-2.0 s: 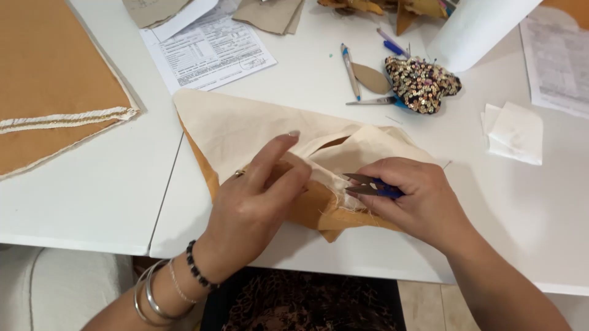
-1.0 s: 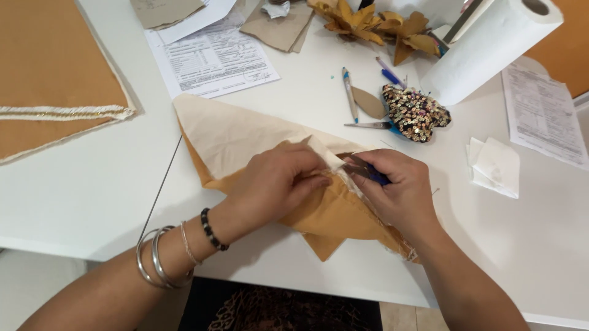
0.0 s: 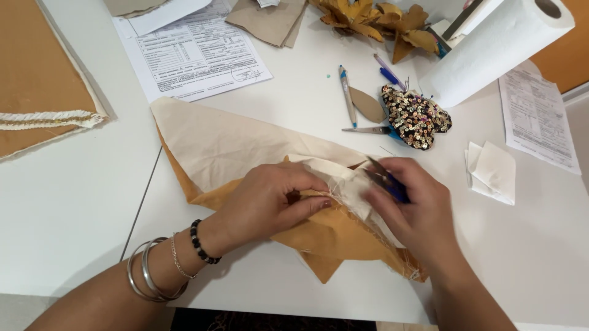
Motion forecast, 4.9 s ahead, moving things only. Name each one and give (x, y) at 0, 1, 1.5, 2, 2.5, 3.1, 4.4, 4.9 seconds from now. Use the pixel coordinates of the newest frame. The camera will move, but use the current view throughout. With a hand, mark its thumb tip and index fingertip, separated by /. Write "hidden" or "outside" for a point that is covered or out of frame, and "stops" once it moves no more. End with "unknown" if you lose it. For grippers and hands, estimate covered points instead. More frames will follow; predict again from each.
mustard fabric cover with cream backing and fringe trim: (290, 184) (289, 183) (293, 186) (311, 201) (324, 211) (345, 226) (351, 167) (403, 200)
blue-handled thread snips: (387, 180) (356, 216) (376, 197) (396, 178) (390, 199) (428, 209) (529, 133) outside
left hand: (327, 202)/(332, 192) (334, 214)/(347, 204) (330, 208)/(340, 202) (305, 259)/(329, 266) (354, 248)/(306, 235) (299, 188)/(284, 212) unknown
right hand: (366, 188)/(375, 166) (362, 207)/(354, 235) (383, 221)/(362, 237) (377, 174)/(388, 165) (380, 204)/(384, 183) (388, 257)/(391, 179) (510, 138)/(530, 125) outside

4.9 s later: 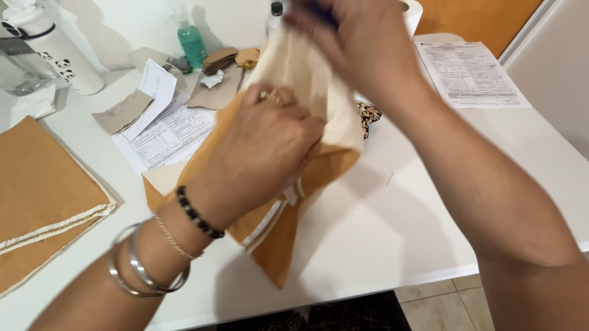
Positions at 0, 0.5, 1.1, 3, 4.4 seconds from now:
mustard fabric cover with cream backing and fringe trim: (276, 175) (266, 91) (187, 67) (203, 203) (235, 194)
blue-handled thread snips: (315, 11) (369, 36) (431, 38) (124, 186) (330, 226)
left hand: (317, 135)/(301, 151) outside (16, 86)/(16, 100) outside/(275, 322) (286, 259)/(282, 258)
right hand: (289, 15)/(304, 20) (381, 60)/outside (420, 51)/(442, 19) (128, 176)/(144, 176) (316, 236)/(313, 229)

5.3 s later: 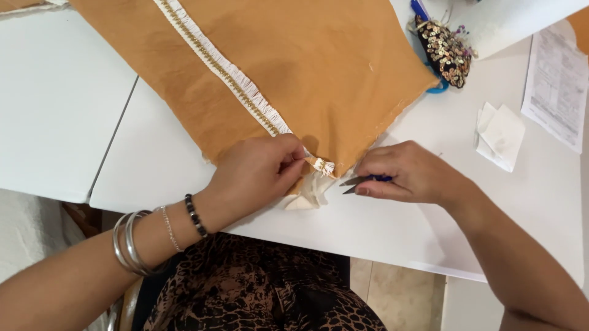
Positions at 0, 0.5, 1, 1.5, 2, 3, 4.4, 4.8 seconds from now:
mustard fabric cover with cream backing and fringe trim: (267, 69) (267, 68) (277, 66) (278, 65) (280, 58) (261, 63) (268, 75) (266, 71)
blue-handled thread snips: (366, 182) (356, 200) (354, 219) (339, 231) (327, 238) (360, 214) (339, 219) (333, 249)
left hand: (301, 162)/(296, 162) (299, 156)/(293, 156) (322, 160)/(320, 158) (316, 134)/(311, 137) (310, 216)/(297, 191) (319, 179)/(325, 189) (323, 196)/(322, 197) (327, 194)/(329, 195)
right hand: (357, 189)/(356, 183) (345, 207)/(347, 202) (315, 233)/(322, 190) (320, 220)/(330, 214) (319, 223)/(324, 217) (360, 222)/(363, 210) (330, 223)/(348, 213) (312, 295)/(336, 234)

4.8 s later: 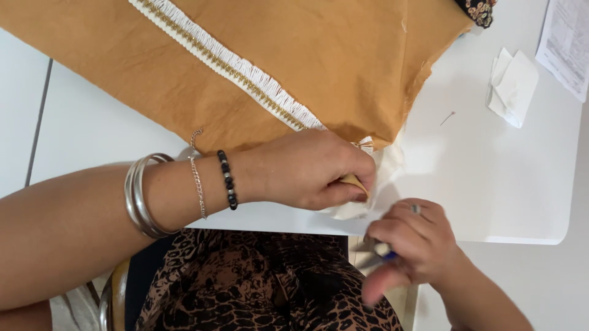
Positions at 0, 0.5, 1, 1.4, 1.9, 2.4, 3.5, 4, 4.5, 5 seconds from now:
mustard fabric cover with cream backing and fringe trim: (258, 60) (259, 59) (255, 57) (249, 18) (255, 2) (255, 0) (256, 2) (256, 5) (256, 5) (267, 8)
blue-handled thread snips: (377, 253) (399, 230) (408, 217) (404, 210) (342, 240) (340, 240) (338, 241) (336, 239) (348, 235) (374, 243)
left hand: (360, 197)/(362, 197) (367, 187)/(352, 186) (364, 189)/(354, 198) (357, 173)/(360, 176) (351, 189)/(349, 195) (350, 192)/(353, 196) (348, 192)/(349, 197) (342, 196)/(349, 201) (340, 202)/(343, 208) (353, 200)/(344, 206)
right hand: (370, 308)/(374, 234) (357, 217)/(368, 218) (369, 206)/(378, 198) (381, 190)/(394, 187) (363, 235)/(321, 250) (361, 235)/(321, 251) (356, 237)/(319, 254) (356, 235)/(318, 253) (364, 230)/(330, 252) (346, 221)/(349, 217)

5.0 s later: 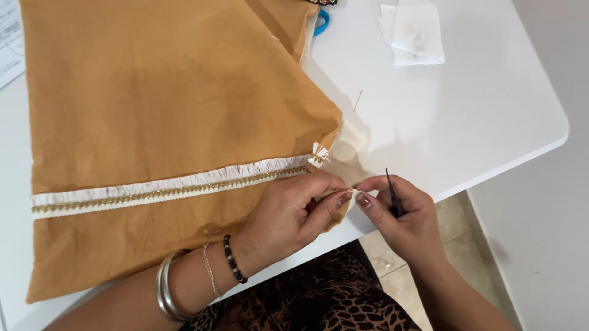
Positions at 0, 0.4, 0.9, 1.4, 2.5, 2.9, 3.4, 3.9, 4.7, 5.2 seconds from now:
mustard fabric cover with cream backing and fringe trim: (175, 124) (181, 120) (185, 117) (186, 121) (185, 121) (183, 122) (183, 123) (183, 123) (187, 123) (182, 122)
blue-handled thread snips: (394, 196) (388, 192) (385, 212) (361, 211) (400, 210) (388, 198) (399, 202) (364, 222) (361, 224) (386, 204)
left hand: (345, 195)/(344, 201) (337, 194)/(337, 196) (339, 194)/(342, 186) (339, 198)/(345, 186) (340, 203)/(345, 193) (336, 194)/(335, 198) (341, 200)/(341, 207) (348, 208)/(348, 207) (341, 208)/(347, 207) (349, 214)/(348, 208)
right hand: (361, 198)/(361, 192) (359, 193)/(361, 191) (398, 205)/(365, 219) (368, 206)/(352, 234) (366, 209)/(367, 179) (367, 196)/(367, 195) (377, 212)/(375, 191) (373, 217)/(353, 244) (364, 216)/(366, 247) (359, 209)/(355, 199)

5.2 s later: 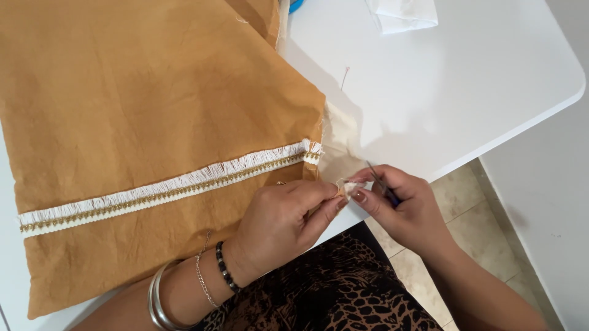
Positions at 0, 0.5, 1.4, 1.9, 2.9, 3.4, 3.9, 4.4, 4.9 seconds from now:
mustard fabric cover with cream backing and fringe trim: (156, 124) (162, 125) (164, 126) (161, 125) (163, 123) (164, 121) (169, 119) (180, 140) (213, 128)
blue-handled thread snips: (384, 187) (402, 181) (365, 221) (365, 219) (361, 216) (392, 184) (396, 197) (385, 199) (353, 172)
left hand: (341, 202)/(340, 197) (341, 196)/(331, 205) (338, 196)/(341, 188) (339, 196)/(340, 193) (334, 204)/(339, 192) (334, 197)/(329, 191) (335, 210)/(325, 173) (152, 293)/(193, 236) (206, 278)/(225, 270)
right hand: (355, 195)/(351, 184) (371, 183)/(374, 181) (372, 212)/(354, 241) (371, 211)/(354, 239) (366, 208)/(360, 236) (365, 189)/(365, 187) (366, 208)/(365, 202) (376, 196)/(350, 208) (347, 191)/(333, 178)

